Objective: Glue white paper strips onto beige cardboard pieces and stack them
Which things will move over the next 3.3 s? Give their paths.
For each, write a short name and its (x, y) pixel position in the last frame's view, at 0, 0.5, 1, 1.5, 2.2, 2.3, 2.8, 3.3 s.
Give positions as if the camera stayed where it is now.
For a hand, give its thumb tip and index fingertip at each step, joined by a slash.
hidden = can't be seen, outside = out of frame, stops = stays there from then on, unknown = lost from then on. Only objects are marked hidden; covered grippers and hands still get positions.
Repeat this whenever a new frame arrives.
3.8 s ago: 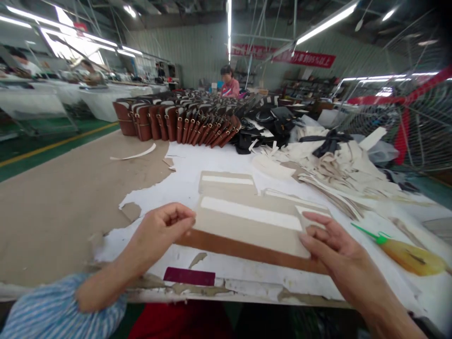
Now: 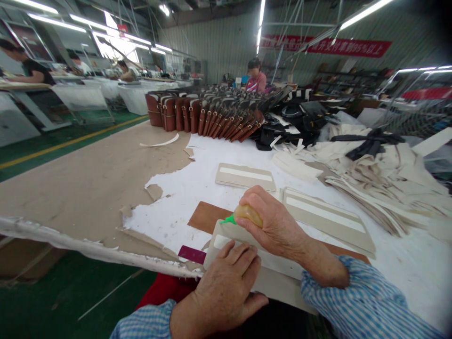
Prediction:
glue bottle with green nozzle: (247, 216) (249, 212) (248, 209) (262, 209) (287, 215) (290, 215) (313, 219) (347, 229)
left hand: (269, 304)/(263, 262) (270, 302)/(262, 262) (270, 301)/(261, 261) (269, 301)/(261, 261) (268, 299)/(261, 262) (268, 299)/(262, 262) (268, 297)/(262, 261) (259, 289)/(261, 259)
right hand: (240, 218)/(239, 210) (239, 214)/(240, 210) (239, 213)/(237, 206) (251, 213)/(249, 204) (273, 215)/(271, 208) (276, 217)/(274, 208) (297, 220)/(293, 212) (324, 228)/(323, 219)

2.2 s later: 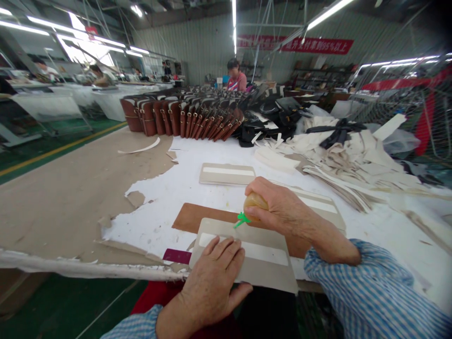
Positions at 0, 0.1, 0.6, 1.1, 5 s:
glue bottle with green nozzle: (255, 205) (257, 206) (277, 206) (306, 211) (430, 263)
left hand: (253, 288)/(246, 255) (253, 288)/(246, 255) (253, 286)/(246, 253) (246, 280)/(246, 252) (235, 265)/(229, 274)
right hand: (250, 208)/(248, 201) (253, 209)/(251, 201) (272, 209)/(269, 202) (296, 214)/(296, 206) (268, 288)/(272, 300)

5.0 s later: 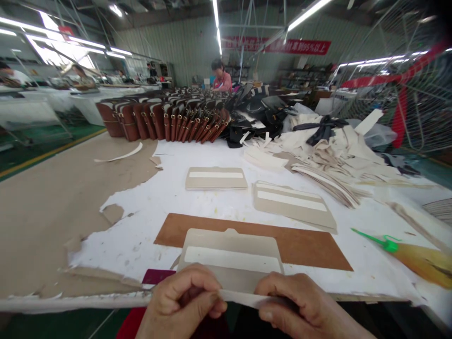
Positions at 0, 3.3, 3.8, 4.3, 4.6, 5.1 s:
white paper strip: (242, 299) (228, 237) (228, 236) (228, 236) (231, 237) (225, 239)
right hand: (260, 309)/(265, 323) (270, 239)/(274, 252) (290, 241)/(282, 237) (238, 252)/(233, 244) (257, 252)/(250, 243) (271, 265)/(269, 244)

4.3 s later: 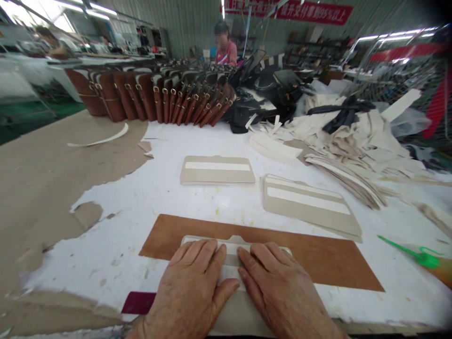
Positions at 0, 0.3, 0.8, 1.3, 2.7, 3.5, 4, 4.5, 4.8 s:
beige cardboard piece with white stripe: (233, 281) (237, 285) (231, 289) (294, 272) (319, 214) stops
beige cardboard piece with white stripe: (218, 169) (218, 169) (218, 169) (218, 169) (211, 166) (228, 292) (216, 276) (217, 279) (226, 292)
glue bottle with green nozzle: (442, 269) (442, 269) (442, 269) (442, 269) (442, 269) (442, 269) (442, 269) outside outside
white paper strip: (232, 248) (236, 249) (227, 248) (287, 226) hidden (310, 194) stops
left hand: (232, 276)/(225, 250) (227, 274)/(218, 248) (180, 286)/(173, 249) (229, 268)/(220, 220) (184, 167)/(181, 166) (159, 300)/(165, 279) (219, 321)/(228, 290) (220, 314)/(231, 291) (230, 323)/(237, 300)
right hand: (245, 267)/(238, 255) (269, 267)/(258, 254) (286, 284)/(284, 259) (349, 253)/(345, 229) (239, 155)/(241, 155) (283, 296)/(278, 283) outside outside outside

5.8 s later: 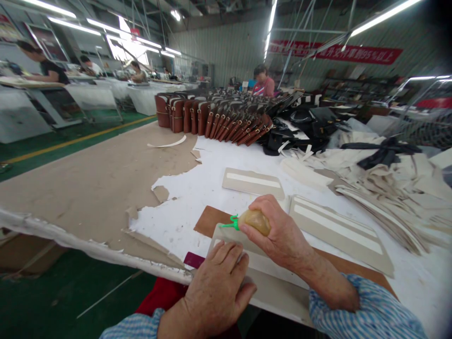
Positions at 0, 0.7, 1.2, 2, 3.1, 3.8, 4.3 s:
glue bottle with green nozzle: (254, 222) (244, 215) (267, 218) (326, 233) (346, 248) (360, 250) (336, 236)
left hand: (255, 286)/(250, 258) (253, 285)/(249, 259) (252, 285)/(249, 259) (245, 278)/(247, 257) stops
right hand: (243, 223)/(248, 214) (236, 217)/(236, 210) (256, 219)/(257, 212) (309, 233)/(311, 227) (324, 242)/(330, 235) (336, 245)/(343, 238) (314, 234)/(318, 226)

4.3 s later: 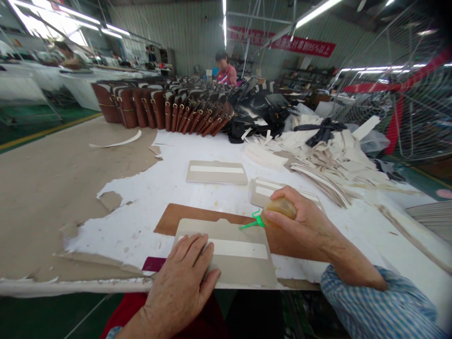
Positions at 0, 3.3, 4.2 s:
glue bottle with green nozzle: (279, 210) (399, 259) (399, 259)
left hand: (213, 268)/(213, 246) (193, 252)/(206, 245) (190, 254)/(182, 263)
right hand: (266, 212)/(269, 203) (294, 224)/(286, 225) (270, 290)/(264, 296)

